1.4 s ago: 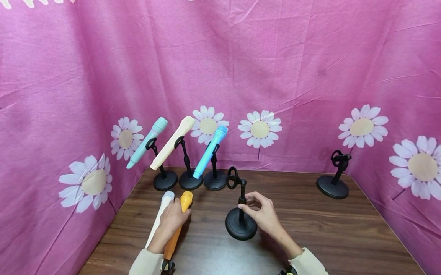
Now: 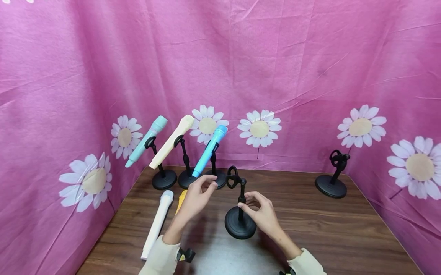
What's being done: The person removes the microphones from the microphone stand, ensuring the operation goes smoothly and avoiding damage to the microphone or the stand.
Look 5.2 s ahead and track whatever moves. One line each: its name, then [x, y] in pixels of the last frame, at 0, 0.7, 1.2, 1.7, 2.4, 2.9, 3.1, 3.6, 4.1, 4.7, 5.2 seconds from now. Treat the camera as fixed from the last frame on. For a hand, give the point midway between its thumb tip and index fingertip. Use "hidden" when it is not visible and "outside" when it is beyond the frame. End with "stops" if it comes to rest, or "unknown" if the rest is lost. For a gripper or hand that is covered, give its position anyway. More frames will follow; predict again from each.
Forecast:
left hand: [221, 182] [239, 174] stops

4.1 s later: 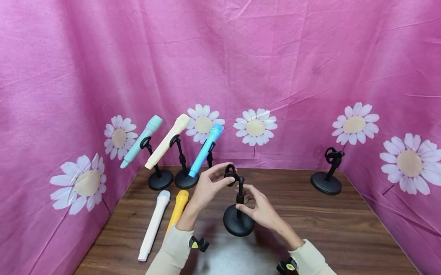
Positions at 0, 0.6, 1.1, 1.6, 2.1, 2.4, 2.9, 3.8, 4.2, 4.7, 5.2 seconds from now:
left hand: [237, 173] [237, 173] [237, 173] [237, 173] [238, 173] [237, 173] [238, 173] [238, 173] [238, 175] [238, 179] [237, 184]

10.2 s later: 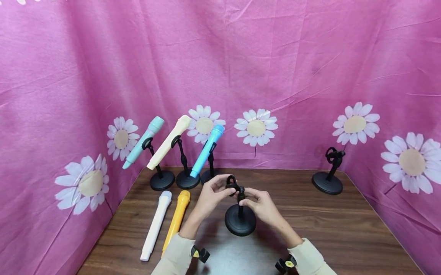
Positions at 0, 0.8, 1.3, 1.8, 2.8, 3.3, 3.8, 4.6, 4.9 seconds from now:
black microphone stand: [241, 207] [240, 208] [240, 207] [243, 206] [255, 198] [266, 189] [276, 181] [288, 171] [292, 169]
left hand: [238, 185] [238, 185] [238, 185] [240, 184] [231, 172] [221, 160] [214, 152] [213, 146] [214, 146]
right hand: [241, 199] [242, 199] [241, 204] [244, 203] [257, 193] [271, 183] [282, 174] [296, 164] [300, 162]

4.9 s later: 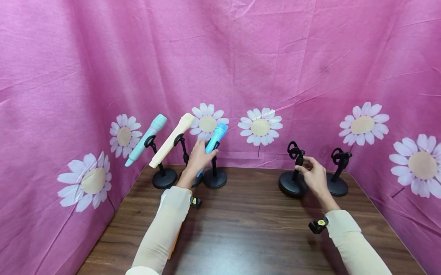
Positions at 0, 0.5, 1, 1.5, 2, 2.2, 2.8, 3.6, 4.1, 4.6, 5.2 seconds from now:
black microphone stand: [296, 170] [301, 168] [305, 168] stops
blue microphone: [211, 149] [211, 148] [210, 149] [211, 149] [211, 148] [211, 149] [214, 151] [226, 160] [238, 167] [242, 175] [245, 179]
black microphone stand: [214, 165] [214, 165] [214, 165] [214, 165] [214, 165] [215, 166] [217, 169] [230, 182] [240, 193] [244, 201] [245, 203]
left hand: [217, 145] [216, 145] [217, 145] [217, 145] [217, 145] [217, 145] [220, 149] [232, 161] [244, 169] [249, 177] [252, 182]
right hand: [304, 163] [311, 161] [314, 162] [314, 162] [316, 162] [318, 162] [293, 166] [257, 179] [246, 184] [245, 193] [246, 200]

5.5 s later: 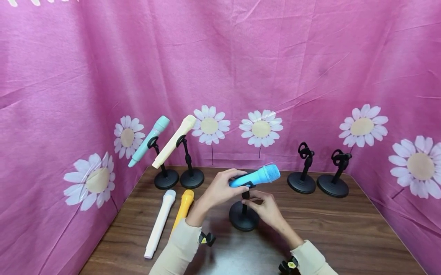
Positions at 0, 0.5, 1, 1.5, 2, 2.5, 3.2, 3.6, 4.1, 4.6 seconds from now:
blue microphone: [246, 180] [244, 180] [243, 180] [240, 181] [237, 183] [234, 185] stops
left hand: [253, 182] [250, 182] [249, 182] [246, 182] [243, 184] [239, 189] [240, 186] [239, 183] [238, 172] [240, 173]

